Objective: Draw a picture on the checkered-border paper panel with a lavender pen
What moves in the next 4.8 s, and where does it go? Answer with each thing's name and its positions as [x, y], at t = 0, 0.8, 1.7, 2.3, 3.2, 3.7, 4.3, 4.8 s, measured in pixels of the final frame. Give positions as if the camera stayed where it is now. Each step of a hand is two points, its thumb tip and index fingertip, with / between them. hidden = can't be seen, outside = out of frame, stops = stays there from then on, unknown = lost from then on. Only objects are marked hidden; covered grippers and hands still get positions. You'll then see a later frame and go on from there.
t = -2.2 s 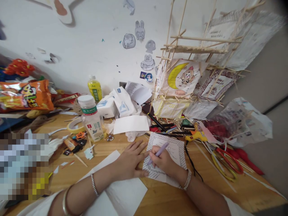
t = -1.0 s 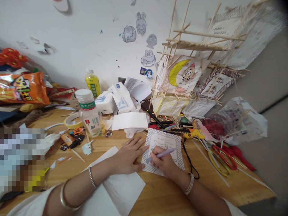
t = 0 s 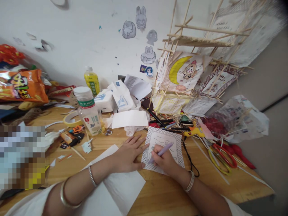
left hand: [143, 167]/[149, 145] [143, 168]/[149, 145] [142, 168]/[149, 145] [138, 162]/[149, 145] [139, 163]/[149, 145] stops

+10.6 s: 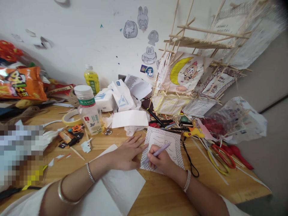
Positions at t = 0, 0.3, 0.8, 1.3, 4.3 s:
lavender pen: [158, 152] [158, 153] [158, 153] [158, 154] [185, 139]
right hand: [145, 155]/[150, 159] [145, 156]/[150, 159] [146, 156]/[152, 161] [145, 157]/[149, 160] [177, 128]/[178, 128]

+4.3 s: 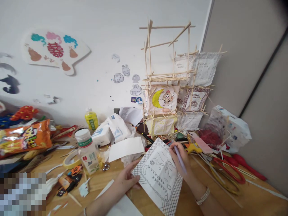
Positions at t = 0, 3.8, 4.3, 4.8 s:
checkered-border paper panel: [160, 176] [150, 190] [151, 192] [160, 187]

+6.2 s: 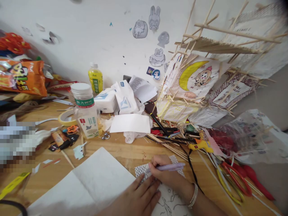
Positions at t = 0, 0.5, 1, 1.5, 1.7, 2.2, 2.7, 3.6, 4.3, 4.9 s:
lavender pen: [166, 168] [167, 168] [167, 167] [167, 167] [169, 165] [170, 163] [168, 166] [169, 164] [170, 163] [172, 161]
left hand: [155, 210]/[161, 193] [155, 211]/[160, 193] [155, 210]/[161, 193] [155, 210]/[162, 194] [154, 210]/[160, 194] [155, 204]/[159, 192] [154, 207]/[159, 194] stops
right hand: [149, 164]/[156, 171] [150, 162]/[156, 171] [150, 161]/[156, 170] [150, 160]/[157, 168] [151, 159]/[158, 166] [153, 159]/[159, 165] [152, 163]/[158, 170] [154, 160]/[159, 167] [154, 157]/[160, 165] [155, 156]/[160, 163]

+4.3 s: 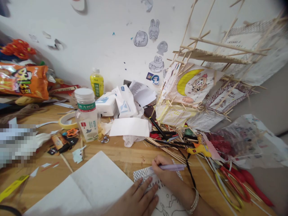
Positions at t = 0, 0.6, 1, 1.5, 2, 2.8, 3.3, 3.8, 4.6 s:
lavender pen: [168, 167] [171, 165] [169, 166] [168, 170] [168, 170] [170, 168] [170, 167] [175, 162] [164, 160]
checkered-border paper panel: [163, 197] [163, 197] [163, 197] [163, 197] [163, 197] [163, 197] [163, 197] [162, 196] [157, 199]
left hand: [152, 214]/[158, 199] [152, 214]/[158, 199] [153, 210]/[155, 199] [154, 211]/[152, 201] [154, 212]/[152, 201] [154, 212]/[152, 201] [154, 213]/[152, 202] [150, 215]/[154, 197] outside/[156, 194]
right hand: [153, 161]/[159, 170] [154, 160]/[159, 167] [153, 164]/[158, 170] [152, 166]/[158, 174] [152, 166]/[158, 173] [153, 163]/[159, 170] [155, 160]/[159, 168] [158, 156]/[159, 157] [152, 159]/[156, 168]

